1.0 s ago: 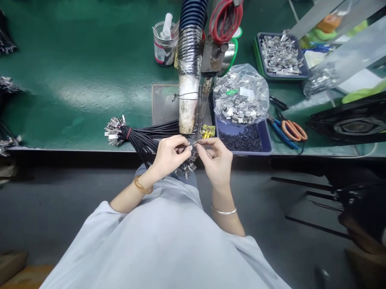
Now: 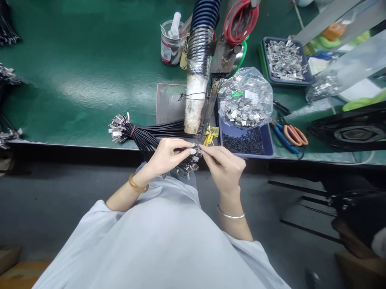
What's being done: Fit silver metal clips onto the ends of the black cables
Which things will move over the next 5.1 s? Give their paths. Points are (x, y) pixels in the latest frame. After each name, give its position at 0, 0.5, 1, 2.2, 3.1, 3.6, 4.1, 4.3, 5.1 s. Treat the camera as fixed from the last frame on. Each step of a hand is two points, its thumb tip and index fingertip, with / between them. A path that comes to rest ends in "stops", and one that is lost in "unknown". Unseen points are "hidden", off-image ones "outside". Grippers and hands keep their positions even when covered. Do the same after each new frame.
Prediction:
thin solder wire: (203, 142) hidden hidden (246, 126) (228, 126) (206, 140) (211, 133) hidden hidden
silver metal clip: hidden hidden hidden hidden (232, 138) (204, 148) (206, 142) (201, 142) (199, 140)
left hand: (194, 149)/(196, 153) (194, 144)/(198, 148) (195, 142)/(199, 144) (183, 138)/(183, 141) (192, 147)/(195, 150) (193, 147)/(195, 151) (196, 146)/(199, 149) (195, 143)/(198, 145) (194, 140)/(197, 145)
right hand: (202, 150)/(197, 149) (204, 146)/(205, 150) (205, 143)/(205, 148) (245, 129)/(252, 136) (229, 134)/(238, 141) (206, 150)/(206, 153) (209, 147)/(209, 149) (205, 146)/(205, 151) (203, 147)/(202, 153)

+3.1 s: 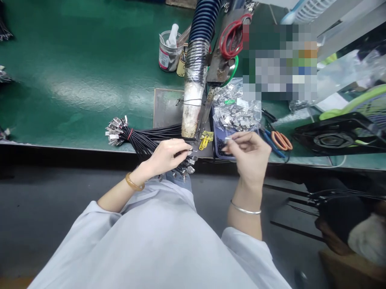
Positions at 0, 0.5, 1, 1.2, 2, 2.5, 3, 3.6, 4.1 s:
thin solder wire: (223, 131) (203, 143) (207, 137) hidden hidden hidden hidden hidden hidden
silver metal clip: (226, 142) (200, 151) (202, 146) (198, 146) stops
left hand: (189, 151)/(192, 153) (190, 150)/(191, 155) (193, 149)/(196, 152) (192, 147)/(195, 149) (191, 144)/(193, 148) (192, 144)/(193, 148) (191, 146)/(195, 150) (193, 145)/(197, 148) (194, 145)/(199, 148)
right hand: (224, 138)/(232, 145) (202, 153)/(202, 156) (206, 151)/(205, 152) (202, 150)/(202, 154) stops

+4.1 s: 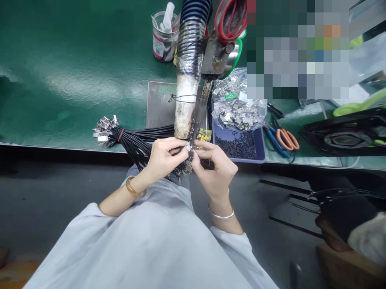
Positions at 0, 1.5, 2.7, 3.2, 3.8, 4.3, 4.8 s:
thin solder wire: hidden hidden (195, 145) (233, 119) (215, 131) (195, 145) (196, 143)
silver metal clip: (191, 147) (189, 149) (186, 152) (192, 157) (192, 150) (188, 152) (189, 152)
left hand: (188, 146)/(193, 149) (184, 149)/(187, 151) (180, 152)/(183, 156) (188, 155)/(186, 159) (187, 156)/(186, 153) (182, 154)/(182, 160) (182, 152)/(180, 159)
right hand: (194, 152)/(194, 159) (192, 152)/(192, 158) (187, 153)/(190, 161) (232, 137)/(232, 146) (220, 143)/(223, 145) (191, 152)/(190, 159) (193, 151)/(192, 158)

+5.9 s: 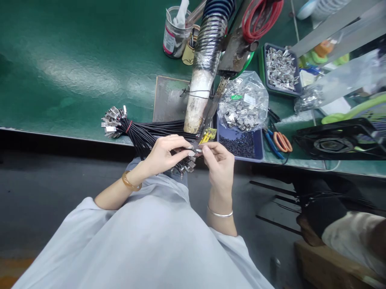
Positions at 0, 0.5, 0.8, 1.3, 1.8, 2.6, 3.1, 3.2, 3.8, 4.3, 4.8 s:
bundle of black cables: (146, 135) (146, 135) (146, 135) (146, 135) (146, 135) (146, 135) (148, 139) (147, 138) (108, 167) (83, 217) (94, 151)
thin solder wire: (206, 136) (218, 134) (216, 133) (213, 131) (211, 129) (213, 136) hidden hidden hidden hidden hidden
silver metal clip: (198, 151) (200, 147) (199, 144) (198, 141) (198, 141) hidden hidden hidden hidden hidden hidden
left hand: (193, 151)/(191, 153) (191, 145)/(195, 149) (194, 143)/(198, 147) (194, 141)/(198, 145) (194, 141)/(198, 145) (189, 155)/(186, 147) (143, 144)/(163, 147) (146, 143)/(164, 144) (109, 181)/(102, 179) (38, 175)/(39, 192) unknown
right hand: (201, 145)/(199, 148) (230, 150)/(233, 145) (202, 146)/(204, 151) (203, 143)/(203, 148) (202, 141)/(202, 148) (223, 147)/(223, 149) (263, 171)/(260, 167) (263, 174)/(260, 171) (144, 197)/(142, 170) (133, 224)/(137, 213) (150, 154)/(143, 152)

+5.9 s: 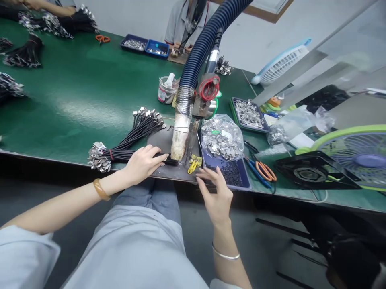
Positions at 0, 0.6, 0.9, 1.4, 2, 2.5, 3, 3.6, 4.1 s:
thin solder wire: hidden (205, 181) (224, 156) hidden hidden hidden (194, 164) hidden hidden
silver metal clip: hidden hidden hidden hidden (198, 178) (185, 175) (193, 175) (193, 176) (186, 171)
left hand: (161, 161)/(166, 156) (165, 162)/(168, 162) (164, 167)/(169, 168) (166, 172)/(170, 174) (180, 178)/(182, 178) (181, 179)/(183, 185) (184, 179)/(181, 180) (182, 181)/(180, 183) (182, 174)/(182, 178)
right hand: (198, 178)/(197, 170) (206, 222)/(194, 219) (227, 165)/(225, 159) (221, 159)/(225, 162) (200, 176)/(203, 182) (185, 178)/(184, 180) (193, 180)/(189, 178) (195, 180)/(195, 183) (189, 176)/(187, 181)

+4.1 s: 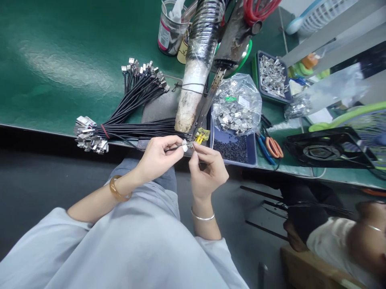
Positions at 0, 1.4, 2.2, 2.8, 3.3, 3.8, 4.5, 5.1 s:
thin solder wire: hidden hidden hidden hidden hidden (205, 151) (239, 136) hidden
silver metal clip: (190, 145) (191, 145) (192, 145) (190, 145) (189, 141) (189, 143) (187, 178) hidden
left hand: (185, 149)/(185, 153) (184, 147)/(189, 151) (187, 145)/(193, 148) (187, 147)/(188, 148) (187, 144)/(188, 145) (185, 147)/(187, 148) (184, 174)/(182, 179) (183, 154)/(184, 156)
right hand: (193, 152)/(191, 157) (194, 149)/(195, 153) (195, 149)/(195, 155) (193, 149)/(195, 154) (192, 145)/(192, 151) (191, 150)/(190, 156) (227, 143)/(226, 148) (229, 140)/(234, 144)

